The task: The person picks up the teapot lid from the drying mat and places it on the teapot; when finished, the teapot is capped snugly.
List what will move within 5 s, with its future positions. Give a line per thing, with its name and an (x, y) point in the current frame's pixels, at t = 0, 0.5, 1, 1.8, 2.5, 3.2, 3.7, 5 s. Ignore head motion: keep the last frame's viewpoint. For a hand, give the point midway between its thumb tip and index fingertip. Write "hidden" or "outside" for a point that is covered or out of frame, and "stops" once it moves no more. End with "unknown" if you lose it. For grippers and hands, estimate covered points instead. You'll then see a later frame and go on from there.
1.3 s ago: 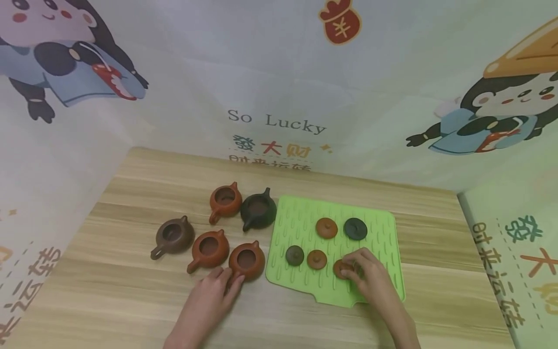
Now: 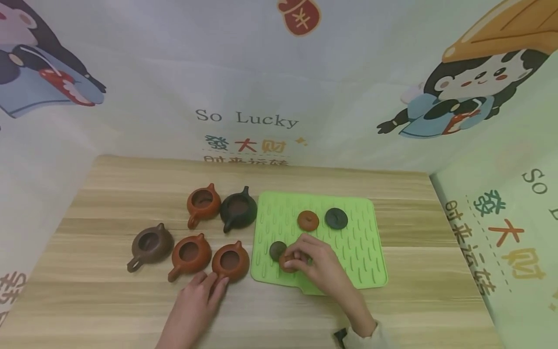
red clay teapot lid: (289, 262) (264, 259) (242, 252) (230, 257) (228, 258) (227, 259) (231, 262) (231, 262)
left hand: (223, 274) (222, 274) (222, 274) (221, 275) (221, 276) (221, 275) (222, 272) (228, 220)
right hand: (278, 256) (254, 254) (233, 245) (223, 252) (222, 253) (223, 251) (269, 215) (326, 217)

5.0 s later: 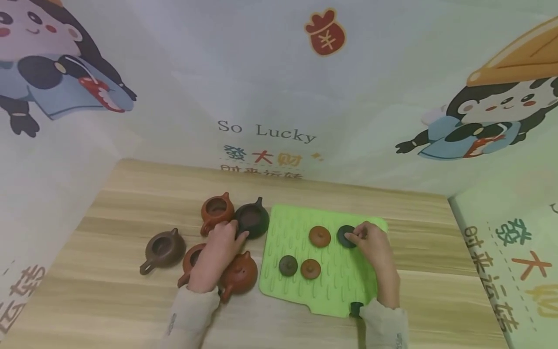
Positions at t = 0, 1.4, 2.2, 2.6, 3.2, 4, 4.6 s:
black teapot lid: (348, 237) (301, 234) (284, 229) (278, 228) (272, 222) (260, 215) (253, 214)
right hand: (338, 232) (294, 229) (279, 226) (272, 224) (269, 219) (260, 212) (252, 211)

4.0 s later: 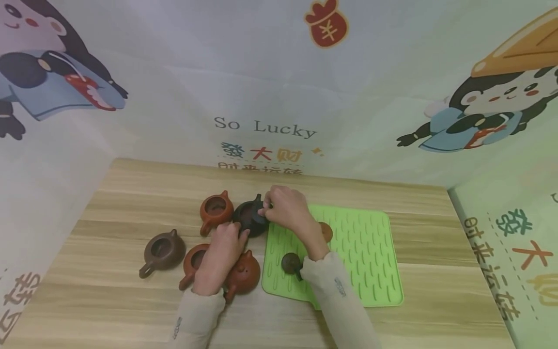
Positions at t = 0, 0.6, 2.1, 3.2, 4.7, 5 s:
left hand: (241, 228) (241, 228) (241, 229) (178, 262) (193, 271) (193, 271)
right hand: (259, 210) (252, 209) (247, 209) (305, 261) (299, 263) (292, 258)

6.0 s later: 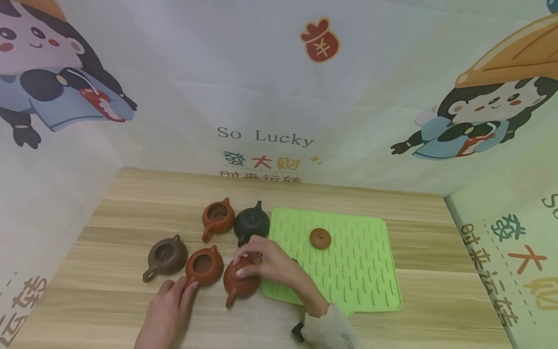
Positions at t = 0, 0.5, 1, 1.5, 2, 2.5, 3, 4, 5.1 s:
red clay teapot lid: (245, 264) (229, 258) (218, 257) (209, 259) (204, 262) stops
left hand: (194, 276) (194, 277) (194, 277) (194, 277) (194, 277) (194, 278) (194, 278) (195, 277) (196, 224)
right hand: (232, 263) (217, 255) (210, 253) (204, 252) (198, 256) (198, 257) (198, 258) (197, 251) (312, 231)

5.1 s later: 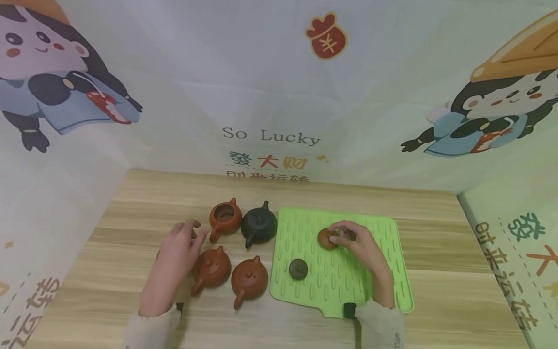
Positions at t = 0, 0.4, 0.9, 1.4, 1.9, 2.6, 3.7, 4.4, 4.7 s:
orange-red clay teapot lid: (328, 238) (328, 239) (328, 239) (328, 239) (320, 234) (291, 232) (259, 223) (244, 218) (240, 216)
left hand: (203, 225) (212, 229) (215, 233) stops
right hand: (319, 231) (317, 232) (318, 232) (317, 234) (310, 230) (283, 227) (251, 219) (238, 213) (235, 212)

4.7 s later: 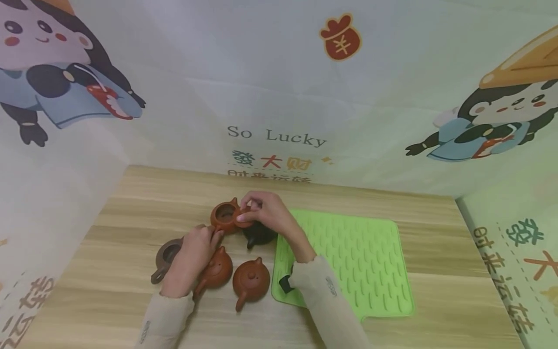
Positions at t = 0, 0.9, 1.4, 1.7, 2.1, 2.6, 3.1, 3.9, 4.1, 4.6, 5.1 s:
orange-red clay teapot lid: (242, 216) (233, 213) (228, 213) stops
left hand: (217, 231) (216, 231) (216, 231) (216, 230) (216, 231) (216, 231) (217, 230) (162, 251) (169, 265) stops
right hand: (237, 212) (228, 209) (222, 207) (220, 208) (220, 208) (221, 209) (244, 208) (294, 265) (291, 265) stops

